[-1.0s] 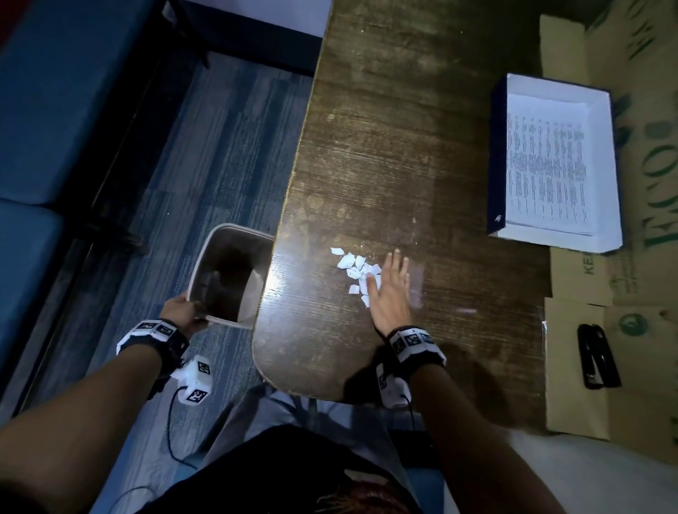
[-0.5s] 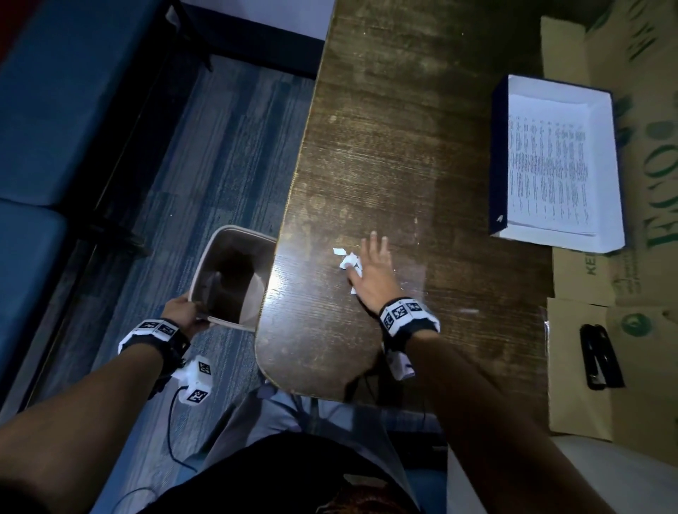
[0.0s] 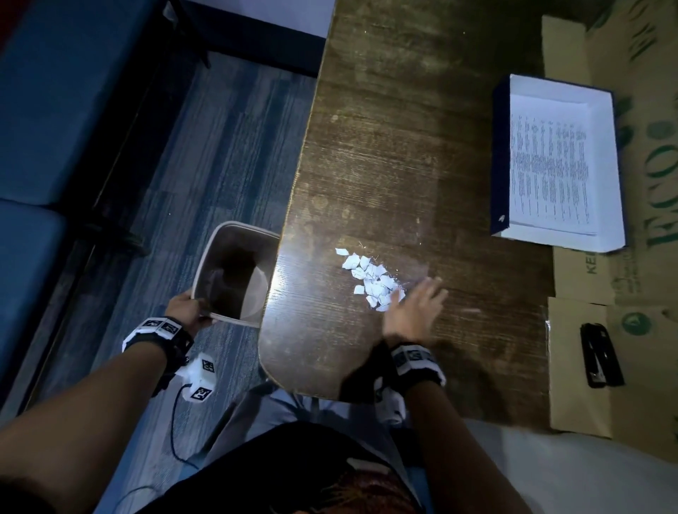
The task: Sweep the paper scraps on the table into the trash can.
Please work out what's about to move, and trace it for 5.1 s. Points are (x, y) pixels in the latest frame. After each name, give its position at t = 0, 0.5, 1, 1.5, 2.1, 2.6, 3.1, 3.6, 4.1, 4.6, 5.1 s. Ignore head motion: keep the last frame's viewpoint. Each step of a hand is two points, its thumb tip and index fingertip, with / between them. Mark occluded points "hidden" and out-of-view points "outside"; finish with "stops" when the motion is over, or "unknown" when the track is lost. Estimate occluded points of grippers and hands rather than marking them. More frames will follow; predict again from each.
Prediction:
small brown plastic trash can: (239, 273) (237, 272) (238, 277) (239, 277) (237, 279) (236, 279) (236, 279) (235, 259) (237, 253) (240, 254) (244, 258)
pile of white paper scraps: (372, 280) (342, 271) (342, 271) (340, 269) (328, 254) (321, 255) (324, 239) (330, 241) (284, 252) (199, 259) (158, 279)
left hand: (208, 313)/(212, 292) (210, 314)/(217, 293) (212, 318)/(218, 295) (215, 318)/(219, 299) (214, 319)/(215, 298) (210, 319)/(213, 299) (204, 320)/(211, 300) (200, 298)/(205, 276) (210, 293)/(212, 274) (217, 297)/(222, 278) (213, 298)/(217, 284)
right hand: (398, 289)/(430, 284) (431, 253)/(459, 247) (422, 321)/(448, 311) (360, 283)/(367, 263) (343, 248)/(335, 268) (314, 265)/(313, 243) (334, 259)/(320, 266) (370, 240)/(396, 224) (347, 250)/(375, 232) (237, 266)/(260, 238) (342, 215)/(355, 194)

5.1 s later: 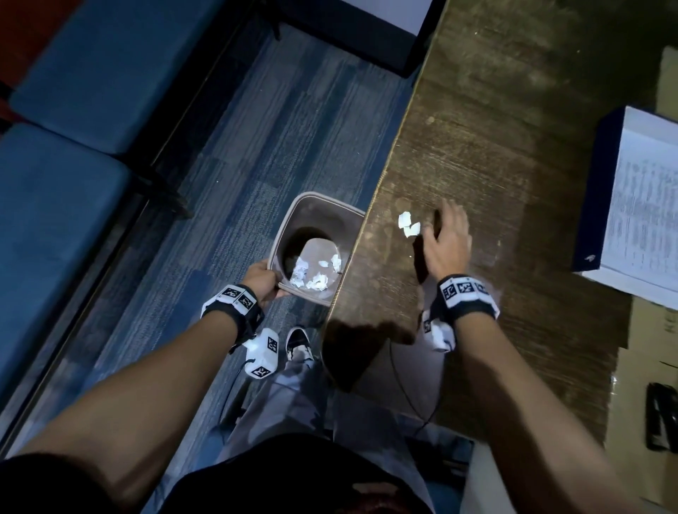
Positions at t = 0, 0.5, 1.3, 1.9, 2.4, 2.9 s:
small brown plastic trash can: (316, 247) (316, 239) (316, 229) (308, 243) (306, 258) (308, 264)
left hand: (279, 281)/(287, 268) (281, 281)/(290, 266) (277, 262)/(287, 247) (267, 274)/(277, 253) (271, 291)/(281, 274) (269, 297)/(282, 281)
right hand: (430, 224)/(445, 204) (301, 278)/(305, 258) (358, 229)/(382, 202) (378, 255)/(365, 231) (326, 273)/(354, 248) (416, 333)/(419, 308)

